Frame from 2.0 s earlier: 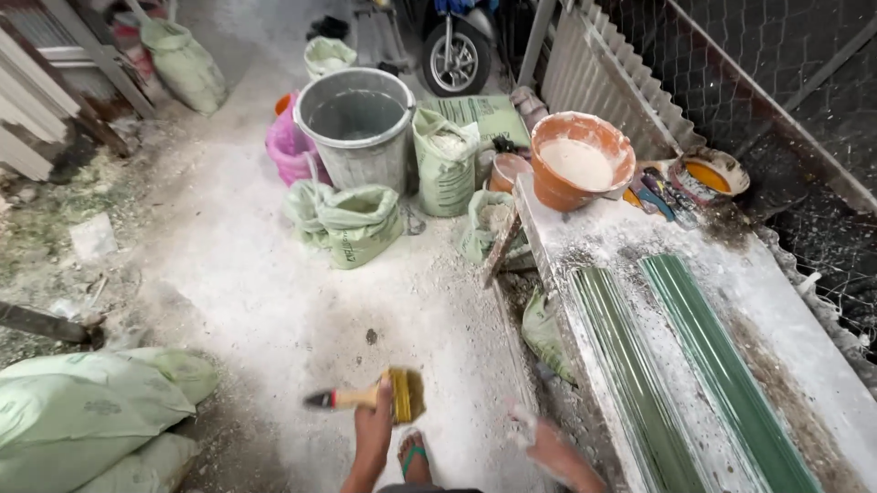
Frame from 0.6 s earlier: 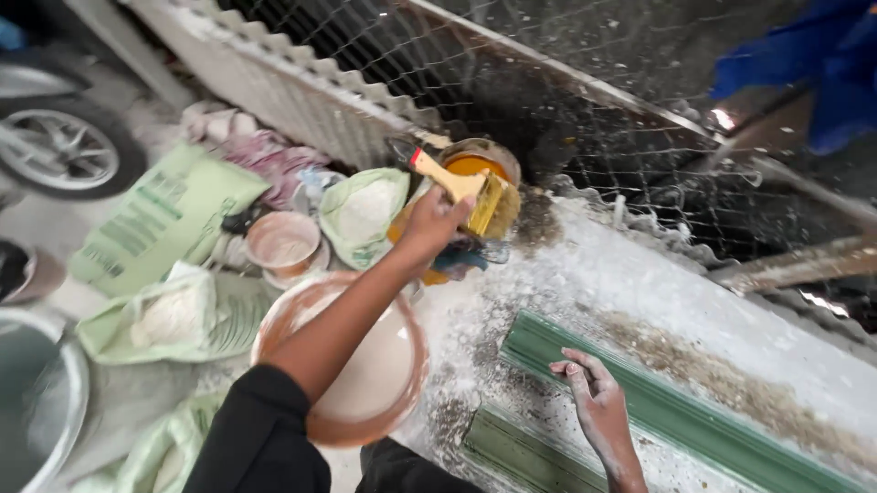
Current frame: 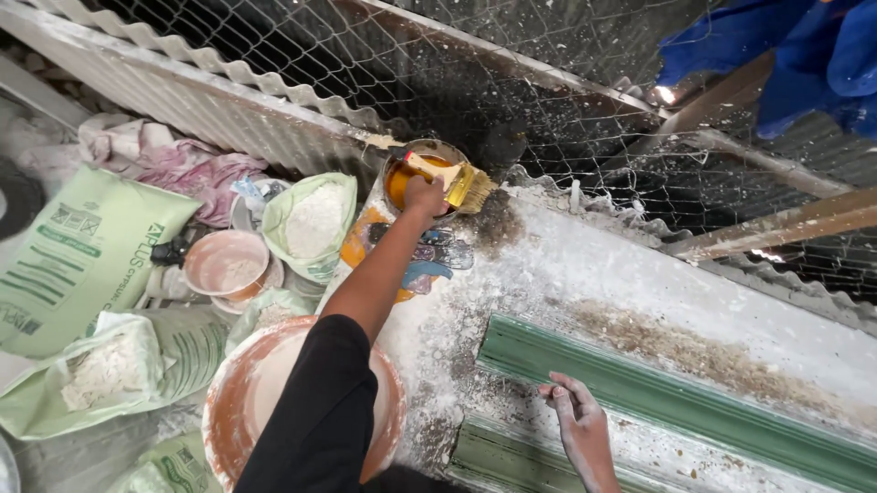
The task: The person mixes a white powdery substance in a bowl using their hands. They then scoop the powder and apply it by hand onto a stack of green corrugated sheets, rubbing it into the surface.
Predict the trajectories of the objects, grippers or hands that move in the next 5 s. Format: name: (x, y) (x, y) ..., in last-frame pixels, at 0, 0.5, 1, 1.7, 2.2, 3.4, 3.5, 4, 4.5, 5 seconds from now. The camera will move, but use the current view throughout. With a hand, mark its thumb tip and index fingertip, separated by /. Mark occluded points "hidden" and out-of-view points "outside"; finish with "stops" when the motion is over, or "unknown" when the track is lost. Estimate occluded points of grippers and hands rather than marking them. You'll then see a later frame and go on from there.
large orange mixing bowl: (304, 408) (304, 408) (324, 367) (326, 387) (328, 378) (332, 383) stops
left hand: (444, 174)/(441, 183) (285, 241)/(279, 226) (238, 406)/(221, 391) (253, 405)/(236, 393) (251, 396)/(242, 383) stops
right hand: (560, 389)/(555, 375) (541, 372)/(533, 362) (388, 385)/(378, 363) (334, 325)/(342, 319) (281, 365)/(304, 355) (350, 330)/(352, 322) (349, 334)/(352, 328) (385, 328)/(390, 325) (356, 332)/(355, 340) (342, 351)/(344, 342)

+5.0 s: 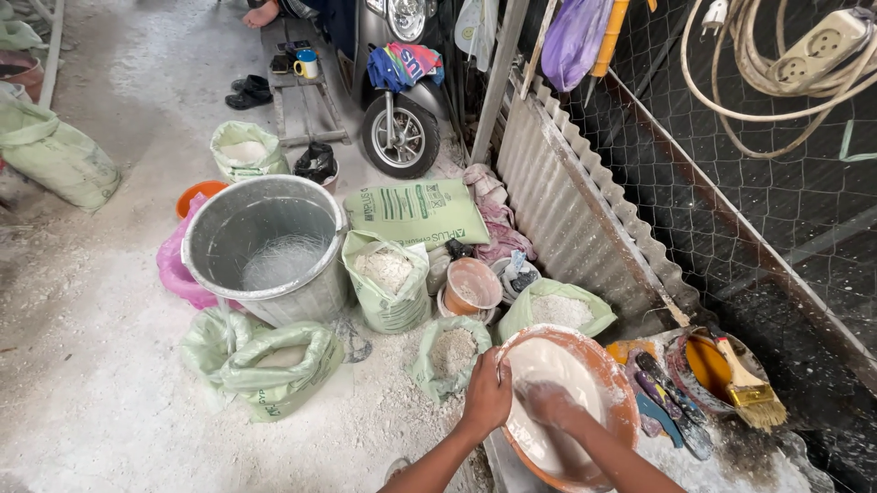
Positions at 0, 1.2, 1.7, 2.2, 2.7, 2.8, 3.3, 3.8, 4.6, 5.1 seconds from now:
right hand: (525, 397)/(525, 393) (533, 402)/(531, 395) (542, 411)/(540, 401) (544, 466)/(544, 450) (546, 475)/(549, 456) (532, 444)/(536, 427) (511, 403)/(516, 391) (508, 407)/(512, 395) (535, 417)/(535, 413) (529, 407)/(528, 405)

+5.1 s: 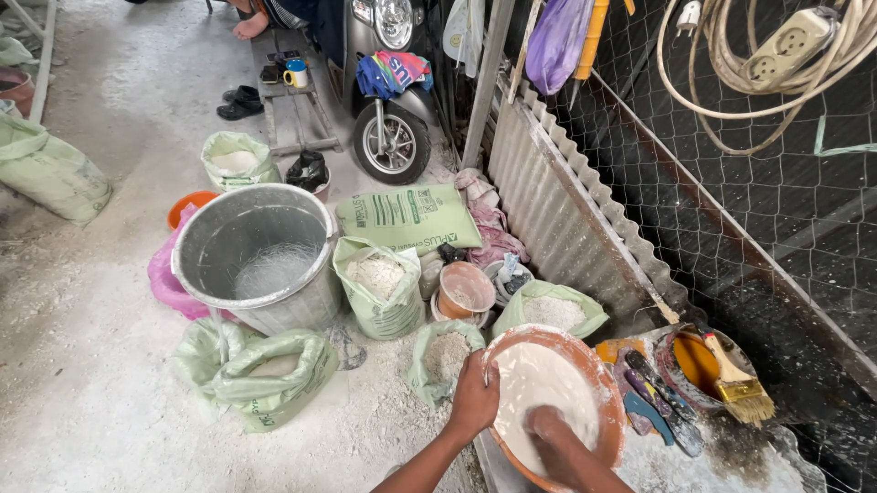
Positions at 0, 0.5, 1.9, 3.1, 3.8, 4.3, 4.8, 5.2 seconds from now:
left hand: (494, 364)/(486, 350) (493, 363)/(486, 350) (496, 365)/(489, 352) (502, 367)/(493, 354) (502, 370)/(492, 356) (505, 375)/(494, 361) stops
right hand: (524, 402)/(523, 401) (522, 403)/(521, 404) (533, 402)/(531, 405) (561, 434)/(558, 437) (523, 409)/(524, 388) (508, 410)/(510, 388) (512, 412)/(513, 398) (517, 413)/(518, 407)

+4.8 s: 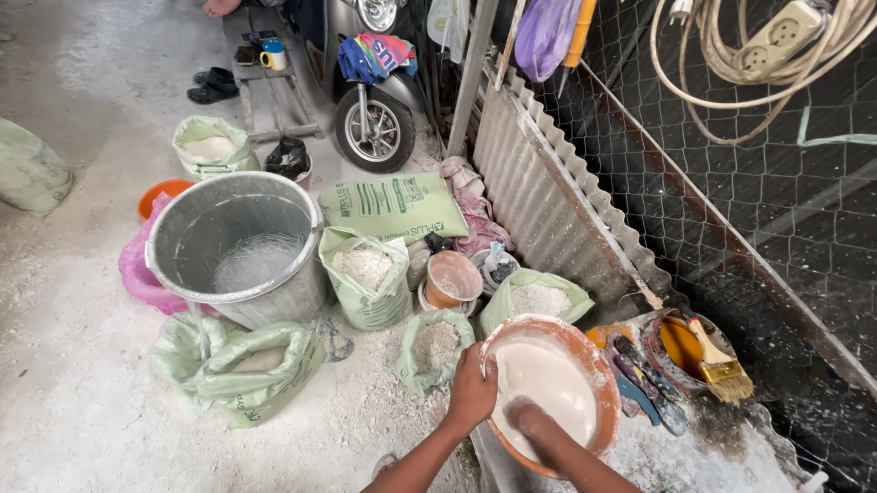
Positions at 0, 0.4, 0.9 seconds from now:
right hand: (497, 392)/(497, 378) (501, 393)/(501, 387) (533, 410)/(521, 388)

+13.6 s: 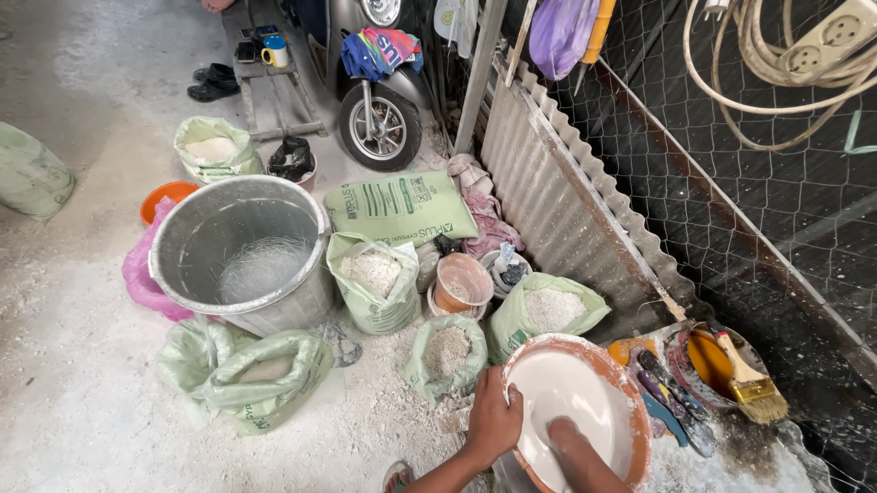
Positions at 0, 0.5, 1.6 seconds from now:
right hand: (537, 482)/(528, 454) (527, 410)/(518, 388) (550, 417)/(528, 395)

